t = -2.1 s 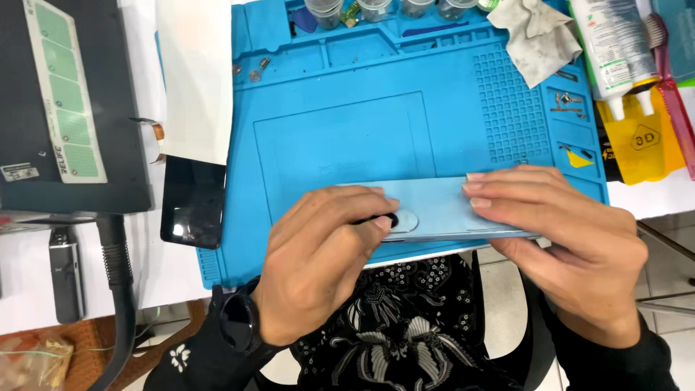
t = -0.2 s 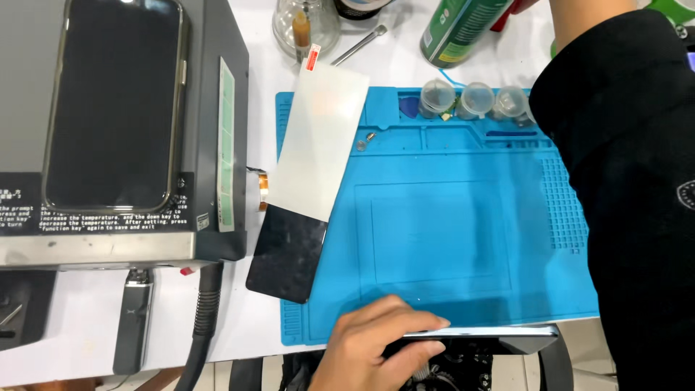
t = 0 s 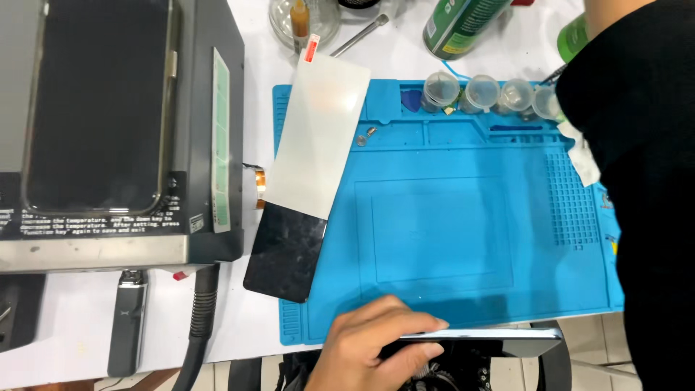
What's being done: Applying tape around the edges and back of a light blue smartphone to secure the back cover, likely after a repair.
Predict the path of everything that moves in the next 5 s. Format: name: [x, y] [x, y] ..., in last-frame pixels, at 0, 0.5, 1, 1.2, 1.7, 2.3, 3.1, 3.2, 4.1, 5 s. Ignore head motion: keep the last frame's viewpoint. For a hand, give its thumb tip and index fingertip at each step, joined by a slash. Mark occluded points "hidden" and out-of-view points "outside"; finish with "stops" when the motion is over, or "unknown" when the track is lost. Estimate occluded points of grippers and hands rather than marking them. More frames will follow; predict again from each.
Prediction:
light blue smartphone: [472, 341] [489, 377] [544, 386] [560, 375] [542, 372] [564, 376] [557, 328] [539, 303] [598, 370] [613, 357]
red tape dispenser: [523, 3] [683, 138] [556, 253] [560, 243] stops
piece of clear tape: hidden hidden hidden hidden [568, 266] [565, 275] [642, 311] [627, 274] [622, 307] [618, 363]
left hand: [438, 343]/[444, 322] [463, 376]/[461, 351] [537, 369]/[544, 286] [553, 358]/[561, 274] [537, 355]/[557, 268] [566, 368]/[597, 279] [516, 332]/[506, 275] [491, 323]/[476, 283] outside/[634, 380] [625, 382]/[601, 335]

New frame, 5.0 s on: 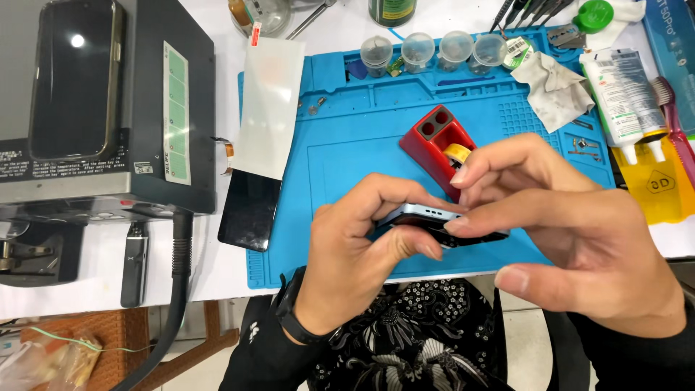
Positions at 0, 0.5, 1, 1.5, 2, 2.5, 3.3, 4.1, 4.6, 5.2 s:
light blue smartphone: [440, 223] [449, 226] [445, 238] [469, 280] [464, 258] [424, 286] [451, 287] [488, 257] [451, 210] [463, 250]
piece of clear tape: [444, 227] [463, 192] [459, 229] hidden hidden hidden hidden hidden hidden hidden
piece of clear tape: hidden hidden hidden hidden hidden hidden [500, 195] [559, 212] [523, 167] [473, 194]
left hand: [447, 241]/[435, 207] [452, 236]/[442, 212] [464, 254]/[449, 225] [480, 301]/[442, 241] [477, 271]/[472, 243] [467, 246]/[471, 194] [501, 264]/[504, 188] [489, 211]/[495, 155] [415, 190]/[414, 165] [427, 216]/[427, 198]
right hand: [500, 271]/[458, 229] [509, 236]/[489, 190] [470, 226]/[478, 211] [473, 260]/[461, 241] [513, 171]/[503, 170] [490, 178]/[486, 189] [511, 202]/[506, 205] [561, 219]/[575, 216] [487, 236]/[533, 176] [560, 301]/[503, 195]

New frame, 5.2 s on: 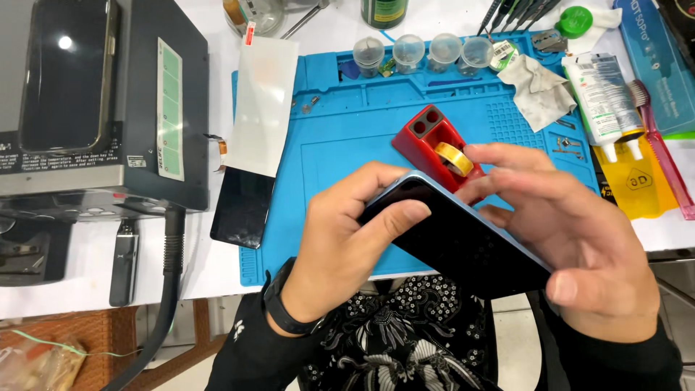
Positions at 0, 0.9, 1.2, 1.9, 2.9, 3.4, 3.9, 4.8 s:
light blue smartphone: [456, 237] [448, 241] [421, 224] [437, 272] [460, 281] [446, 285] [463, 284] [433, 223]
piece of clear tape: [465, 182] [469, 174] [444, 205] hidden hidden hidden hidden hidden
piece of clear tape: hidden hidden hidden hidden hidden [497, 189] [498, 196] [508, 199]
left hand: [421, 205]/[420, 189] [429, 216]/[423, 199] [441, 221]/[427, 208] [466, 277]/[460, 233] [469, 235]/[469, 189] [468, 245]/[473, 185] [489, 254]/[500, 186] [401, 180]/[374, 134]
right hand: [548, 281]/[494, 184] [499, 218]/[487, 171] [450, 205]/[456, 202] [467, 256]/[406, 213] [484, 171]/[484, 182] [509, 191]/[505, 195] [503, 200]/[500, 202] [500, 255]/[524, 200]

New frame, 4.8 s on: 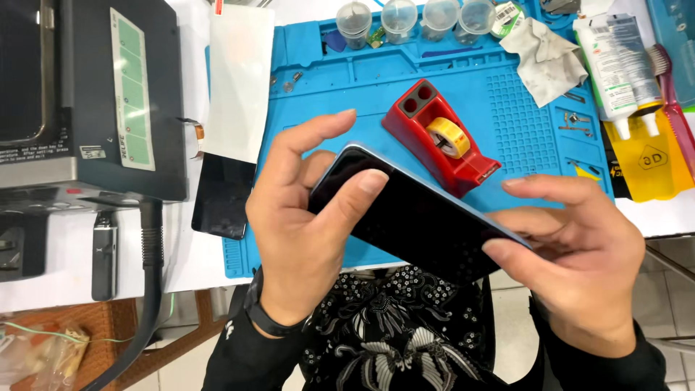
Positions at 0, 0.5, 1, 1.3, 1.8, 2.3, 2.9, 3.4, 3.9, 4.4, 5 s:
light blue smartphone: [418, 215] [371, 180] [372, 186] [373, 190] [386, 206] [396, 245] [421, 262] [432, 249] [457, 251] [476, 243] [431, 190]
piece of clear tape: hidden [292, 146] [296, 151] [300, 150] [327, 169] hidden hidden hidden hidden hidden hidden
piece of clear tape: hidden hidden [373, 140] [373, 146] [406, 176] hidden hidden hidden hidden hidden hidden
piece of clear tape: [503, 185] [435, 191] [415, 196] [416, 202] [441, 214] hidden hidden hidden hidden hidden hidden
piece of clear tape: hidden hidden hidden hidden hidden hidden hidden hidden [485, 169] [496, 179] [540, 169]
left hand: [377, 170]/[347, 117] [388, 188]/[365, 153] [395, 205]/[366, 155] [405, 202]/[371, 161] [430, 225]/[380, 174] [452, 277]/[415, 230] [470, 310]/[436, 237] [445, 269]/[438, 194] [449, 279]/[462, 176] [462, 275]/[492, 173] [450, 206]/[421, 116]
right hand: [493, 246]/[520, 186] [459, 265]/[485, 190] [464, 287]/[429, 205] [449, 280]/[430, 210] [457, 222]/[459, 205] [469, 257]/[461, 259] [470, 274]/[412, 217] [496, 150]/[488, 160] [496, 169]/[492, 175] [502, 181]/[498, 187] [534, 188]/[539, 183]

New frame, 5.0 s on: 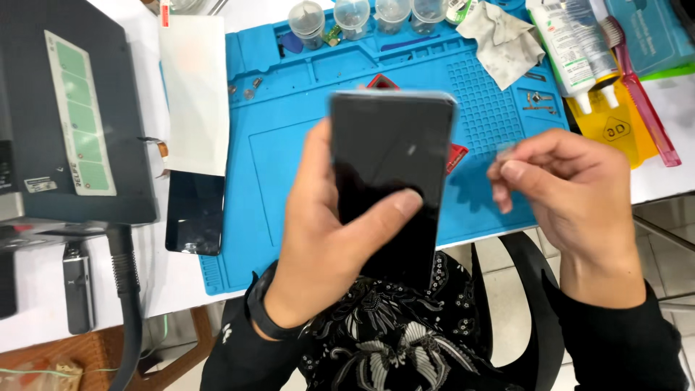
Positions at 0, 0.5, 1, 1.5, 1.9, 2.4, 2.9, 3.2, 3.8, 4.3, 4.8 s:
light blue smartphone: [389, 185] [338, 143] [341, 149] [312, 145] [318, 147] [342, 165] [347, 179] [352, 211] [394, 230] [414, 274] [412, 278]
piece of clear tape: hidden [243, 96] [243, 112] [198, 124] [208, 119] [246, 129] [259, 138] hidden hidden hidden hidden
piece of clear tape: hidden [318, 78] [298, 88] [269, 90] [279, 93] [339, 119] [356, 138] hidden hidden hidden hidden
piece of clear tape: [504, 151] [464, 152] [474, 161] [418, 201] [421, 204] [447, 216] hidden hidden hidden hidden hidden
left hand: [408, 199]/[372, 110] [348, 160]/[280, 96] [398, 194]/[347, 141] [390, 212]/[317, 142] [407, 205]/[319, 138] [429, 225]/[344, 160] [438, 250]/[359, 178] [450, 285]/[431, 264] [365, 292]/[353, 263] [436, 291]/[410, 204] [447, 276]/[433, 158]
right hand: [500, 170]/[505, 164] [441, 232]/[481, 159] [439, 230]/[493, 171] [475, 281]/[434, 208] [446, 272]/[434, 202] [461, 217]/[459, 198] [462, 225]/[457, 225] [461, 264]/[437, 229] [479, 161]/[470, 162] [446, 146]/[446, 151] [473, 158]/[470, 167]

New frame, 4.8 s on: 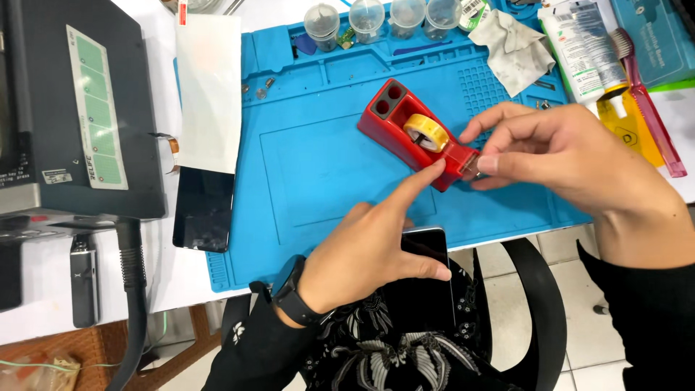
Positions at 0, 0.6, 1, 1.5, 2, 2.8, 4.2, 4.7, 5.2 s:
light blue smartphone: [418, 280] [442, 270] [442, 278] [444, 220] [426, 254] [434, 229] [497, 268] [515, 302] [421, 248]
piece of clear tape: [474, 166] [473, 168] [497, 193] [524, 193] [569, 192] [460, 248] [507, 246] [515, 293] hidden
left hand: [453, 279]/[441, 162] [472, 271]/[467, 161] [476, 282]/[461, 153] [413, 254]/[400, 191] [405, 260]/[414, 239] [433, 242]/[430, 209] [500, 270]/[499, 247] [505, 306]/[514, 272] [409, 251]/[409, 229]
right hand: [481, 164]/[477, 172] [471, 179]/[468, 180] [498, 201]/[510, 196] [458, 252]/[517, 205] [490, 280]/[578, 199] [515, 307]/[484, 250] [514, 252]/[525, 245] [518, 286]/[513, 267] [531, 152]/[570, 120]

